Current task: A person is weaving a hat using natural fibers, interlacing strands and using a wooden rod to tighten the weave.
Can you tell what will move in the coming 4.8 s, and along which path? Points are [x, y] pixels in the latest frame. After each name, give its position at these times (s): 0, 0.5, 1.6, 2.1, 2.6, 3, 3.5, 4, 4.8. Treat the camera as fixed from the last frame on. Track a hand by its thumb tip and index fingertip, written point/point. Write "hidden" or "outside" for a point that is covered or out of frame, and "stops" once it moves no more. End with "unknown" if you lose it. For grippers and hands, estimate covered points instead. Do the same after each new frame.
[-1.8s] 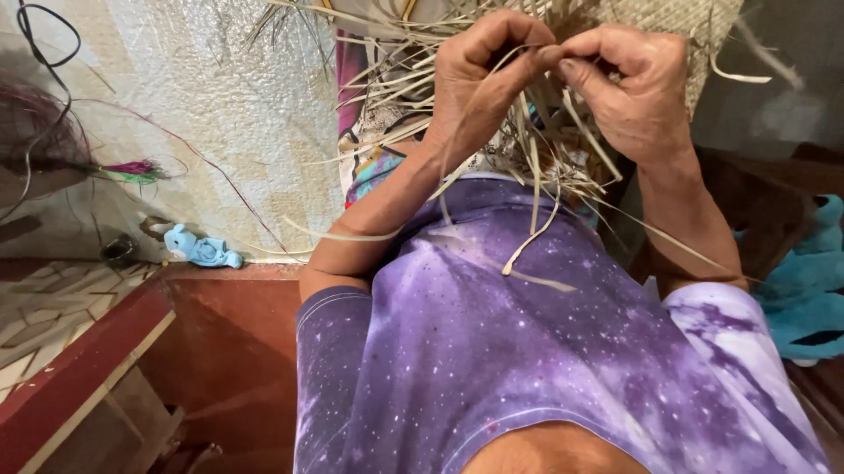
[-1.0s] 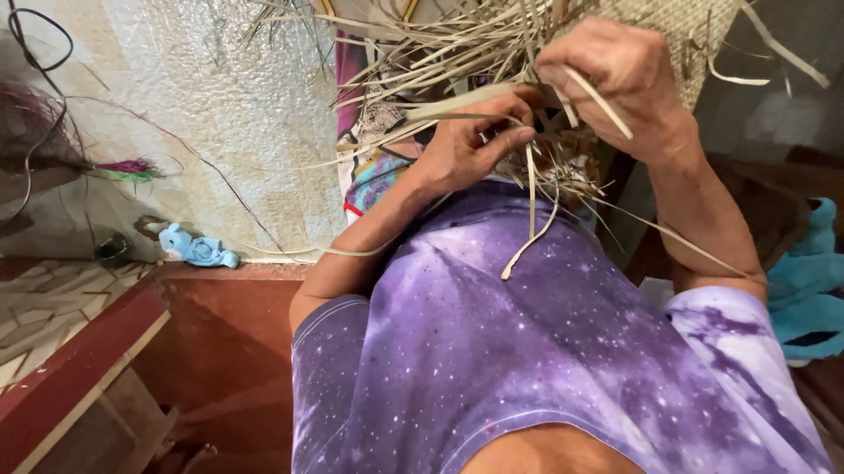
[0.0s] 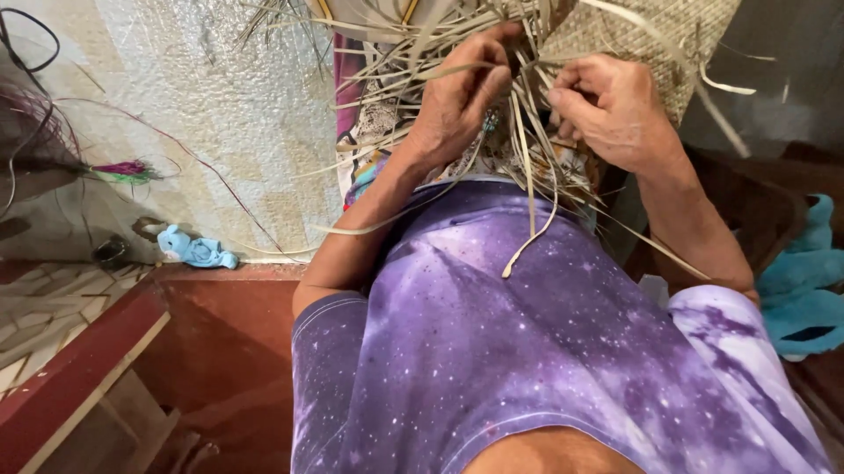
partly woven straw hat: [607, 39] [592, 27] [574, 34] [574, 36] [575, 34] [574, 35] [571, 35] [573, 32] [581, 27]
left hand: [506, 68]/[502, 74] [498, 39]/[499, 43] [501, 47]/[495, 50] [508, 49]/[502, 45] [513, 43]/[494, 51] [506, 49]/[497, 41] [514, 51]/[499, 48] [504, 73]/[496, 58] [506, 59]/[506, 51]
right hand: [553, 91]/[550, 99] [540, 82]/[539, 80] [532, 88]/[535, 91] [531, 87]/[536, 91] [525, 87]/[531, 92] [523, 88]/[531, 90] [525, 86]/[532, 91] [520, 81]/[528, 92] [516, 51]/[513, 33]

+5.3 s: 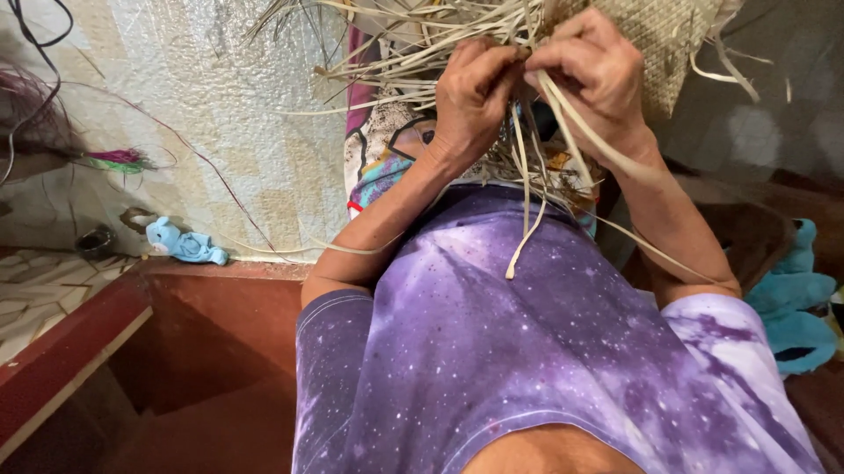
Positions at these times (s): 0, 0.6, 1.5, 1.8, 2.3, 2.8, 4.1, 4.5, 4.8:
partly woven straw hat: [600, 37] [607, 37] [610, 34] [608, 34] [610, 33] [612, 37] [615, 26] stops
left hand: [522, 63]/[523, 55] [529, 64]/[520, 68] [533, 58]/[528, 66] [537, 57]/[540, 53] [534, 54]/[523, 74] [539, 44]/[511, 77] [532, 47]/[530, 27] [530, 38]/[531, 31] [538, 27]/[514, 61]
right hand: [519, 66]/[533, 59] [529, 55]/[532, 51] [562, 42]/[545, 35] [547, 46]/[543, 42] [545, 79]/[547, 84] [554, 127]/[553, 154] [549, 39]/[539, 19] [540, 52]/[556, 59] [538, 58]/[545, 50]

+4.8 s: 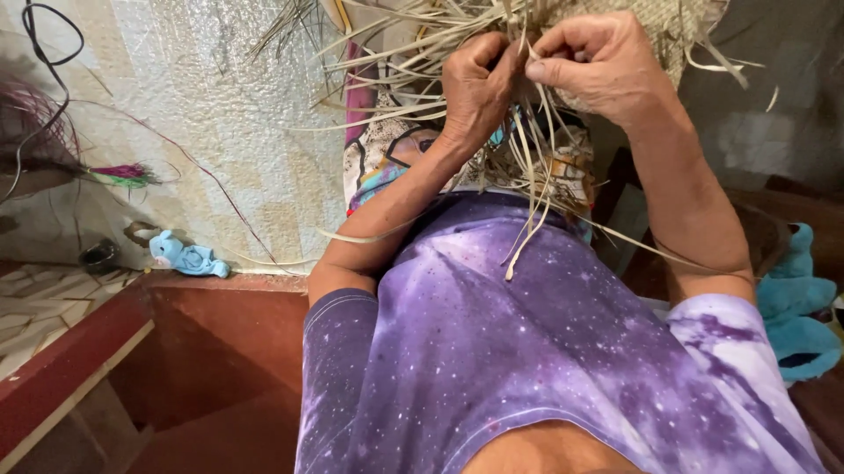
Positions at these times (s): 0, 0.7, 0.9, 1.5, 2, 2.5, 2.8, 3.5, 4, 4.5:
partly woven straw hat: [600, 37] [595, 40] [594, 41] [589, 39] [587, 44] [588, 46] [588, 42] [587, 48] stops
left hand: [524, 40]/[503, 73] [531, 55]/[501, 80] [515, 63]/[498, 84] [512, 81]/[515, 97] [503, 82]/[495, 95] [520, 64]/[520, 84] [510, 68]/[517, 71] [523, 71]/[515, 84] [519, 74]/[510, 92] [517, 78]/[520, 75]
right hand: [526, 69]/[532, 62] [555, 51]/[559, 18] [552, 53]/[560, 19] [527, 38]/[504, 18] [507, 46]/[513, 52] [517, 46]/[521, 50] [510, 82]/[523, 82] [518, 52]/[529, 56] [520, 78]/[539, 52] [524, 52]/[524, 53]

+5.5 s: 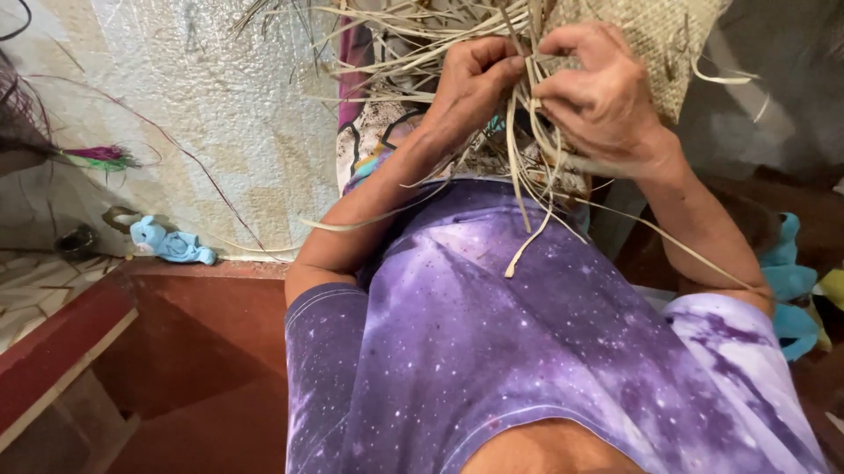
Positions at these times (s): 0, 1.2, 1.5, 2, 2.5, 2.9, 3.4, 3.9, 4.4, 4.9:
left hand: [524, 64]/[521, 79] [524, 75]/[522, 85] [531, 72]/[509, 91] [530, 68]/[536, 81] [538, 60]/[522, 84] [540, 66]/[514, 92] [539, 64]/[527, 43] [551, 59]/[540, 50] [536, 50]/[529, 46] [540, 44]/[516, 67]
right hand: [536, 85]/[538, 92] [546, 31]/[530, 41] [549, 44]/[541, 48] [528, 52]/[542, 50] [539, 86]/[551, 87] [581, 78]/[575, 86] [539, 89]/[549, 38] [558, 64]/[549, 49] [551, 44]/[537, 31] [558, 113]/[555, 102]

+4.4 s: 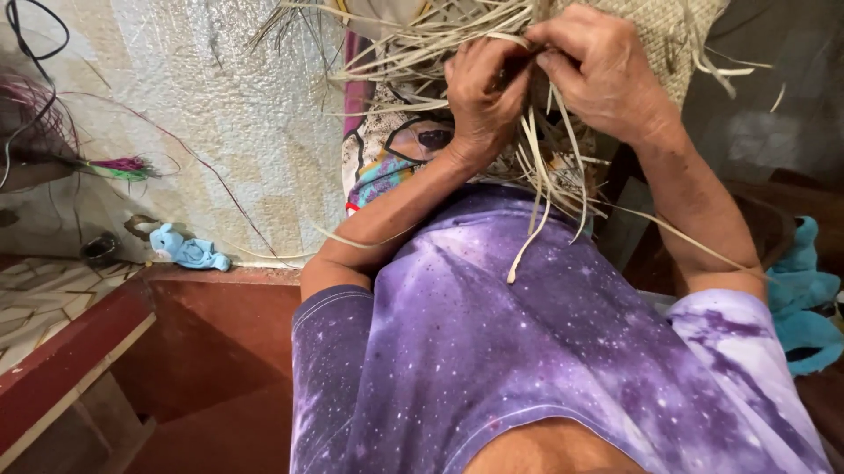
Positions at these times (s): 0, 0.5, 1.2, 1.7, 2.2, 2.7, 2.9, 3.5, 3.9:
left hand: [532, 57]/[524, 53] [535, 51]/[512, 73] [523, 80]/[510, 83] [524, 83]/[517, 85] [519, 82]/[507, 85] [516, 79]/[517, 82] [515, 77]/[518, 80] [518, 71]/[519, 79] [523, 62]/[519, 78]
right hand: [546, 51]/[531, 39] [550, 117]/[546, 105] [564, 47]/[564, 22] [538, 73]/[522, 65] [523, 77]/[516, 56] [517, 61]/[518, 58] [515, 53]/[528, 49] [516, 40]/[523, 42] [529, 65]/[526, 60]

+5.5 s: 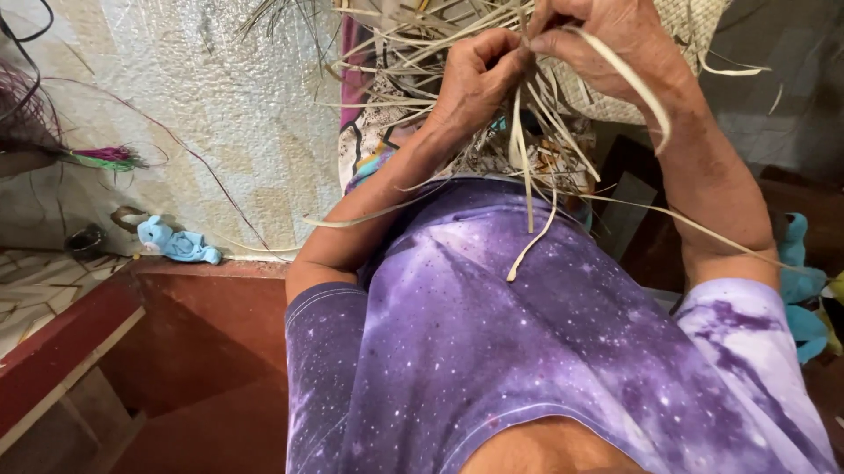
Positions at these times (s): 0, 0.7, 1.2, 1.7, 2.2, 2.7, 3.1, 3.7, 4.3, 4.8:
left hand: [536, 49]/[529, 65] [530, 52]/[517, 76] [545, 62]/[528, 77] [542, 55]/[516, 77] [544, 53]/[530, 75] [537, 45]/[526, 67] [535, 44]/[504, 74] [546, 57]/[534, 57] stops
right hand: [530, 48]/[532, 42] [530, 64]/[543, 64] [544, 28]/[547, 39] [551, 40]/[553, 46] [538, 35]/[542, 38] [566, 74]/[564, 92] [559, 88]/[557, 99] [572, 86]/[551, 95] [556, 55]/[535, 32] [541, 57]/[555, 58]

